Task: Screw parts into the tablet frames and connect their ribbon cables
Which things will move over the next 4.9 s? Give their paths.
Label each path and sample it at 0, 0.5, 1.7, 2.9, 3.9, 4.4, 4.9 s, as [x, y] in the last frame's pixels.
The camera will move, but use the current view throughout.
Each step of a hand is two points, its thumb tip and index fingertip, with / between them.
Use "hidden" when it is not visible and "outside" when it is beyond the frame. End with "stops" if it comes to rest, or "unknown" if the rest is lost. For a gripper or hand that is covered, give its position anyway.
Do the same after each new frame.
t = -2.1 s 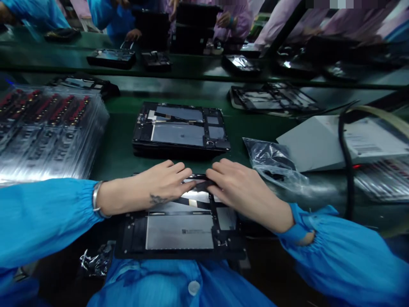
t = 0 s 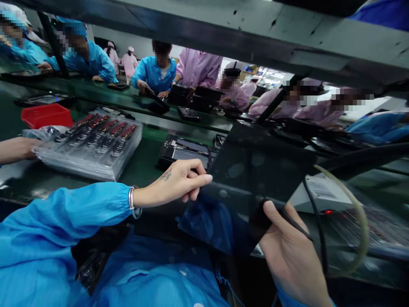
black tablet frame with screen: [252, 189] [221, 198] [187, 215] [182, 224] [182, 229] stops
black tweezers: [291, 222] [263, 212] [245, 225] [229, 208] [214, 194] stops
left hand: [215, 177]/[201, 182] [195, 171]/[186, 182] [192, 180]/[187, 172] [176, 190]/[178, 187] [177, 191]/[178, 191] stops
right hand: [266, 198]/[267, 191] [240, 196]/[241, 186] [227, 238]/[205, 220] [219, 203]/[202, 187] [203, 195]/[198, 193] stops

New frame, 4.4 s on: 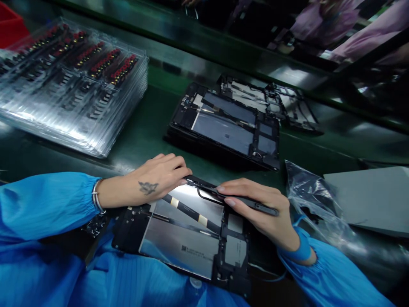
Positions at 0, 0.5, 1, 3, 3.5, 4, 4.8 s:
black tablet frame with screen: [185, 235] [185, 235] [185, 235] [261, 267] hidden [275, 241] hidden
black tweezers: [249, 203] [249, 203] [252, 203] hidden hidden [356, 247] hidden
left hand: [186, 181]/[188, 176] [184, 182]/[188, 177] [178, 183]/[192, 183] [245, 166]/[240, 151] unknown

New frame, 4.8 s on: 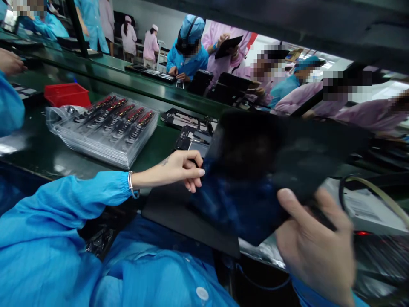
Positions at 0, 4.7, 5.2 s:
black tablet frame with screen: [268, 175] [213, 120] [213, 120]
left hand: [210, 171]/[198, 170] [200, 169]/[202, 176] unknown
right hand: [277, 191]/[280, 178] [320, 226]/[318, 222] [314, 224]/[311, 220]

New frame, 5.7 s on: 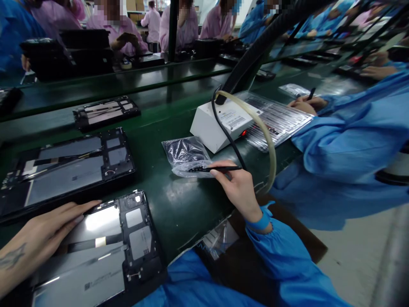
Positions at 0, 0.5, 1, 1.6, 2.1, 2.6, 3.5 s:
black tweezers: [219, 168] [362, 232] [408, 217] [290, 212] [103, 214] stops
small black part: [194, 170] [292, 204] hidden hidden [81, 241] [85, 238] [84, 238]
left hand: [79, 213]/[98, 200] [194, 195]/[205, 190] outside/[379, 183] [77, 228]/[87, 216] [76, 245]/[92, 233] [79, 246]/[94, 235] [71, 249]/[90, 240]
right hand: [212, 169]/[209, 168] [354, 227]/[332, 212] outside/[381, 213] [306, 204]/[300, 212] [91, 223]/[93, 223] [97, 223]/[95, 225] [96, 222]/[95, 223]

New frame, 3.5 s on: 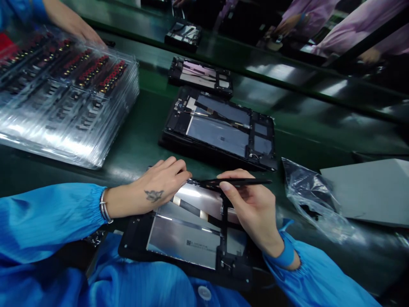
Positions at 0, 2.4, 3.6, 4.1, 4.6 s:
black tweezers: [236, 182] [189, 207] [199, 215] [189, 224] hidden
thin black ribbon cable with small board: hidden hidden [179, 180] [161, 212] hidden
right hand: [221, 180]/[216, 180] [180, 202]/[166, 199] [175, 200]/[162, 203] [163, 223]/[159, 214] unknown

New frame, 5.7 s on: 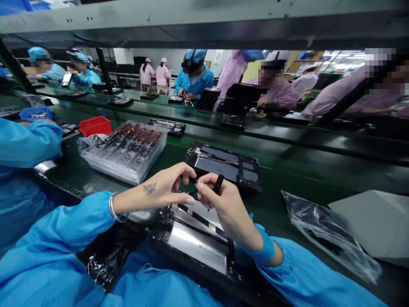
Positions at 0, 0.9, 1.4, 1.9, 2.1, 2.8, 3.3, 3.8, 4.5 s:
black tweezers: [217, 185] [219, 204] [218, 205] [216, 206] [221, 200] [219, 199] [243, 213] [244, 220] [244, 221]
thin black ribbon cable with small board: [194, 187] [181, 214] [180, 215] [178, 216] [185, 204] [195, 184] [206, 199] [218, 210] [217, 210]
left hand: [196, 200]/[195, 183] [140, 178]/[142, 179] [107, 212]/[111, 210] [115, 214]/[120, 210] [168, 214]/[164, 203] [193, 179]/[194, 181] [192, 198]/[196, 195] [189, 197]/[189, 199] [198, 210]/[205, 205]
right hand: [195, 182]/[198, 188] [195, 198]/[196, 202] unknown

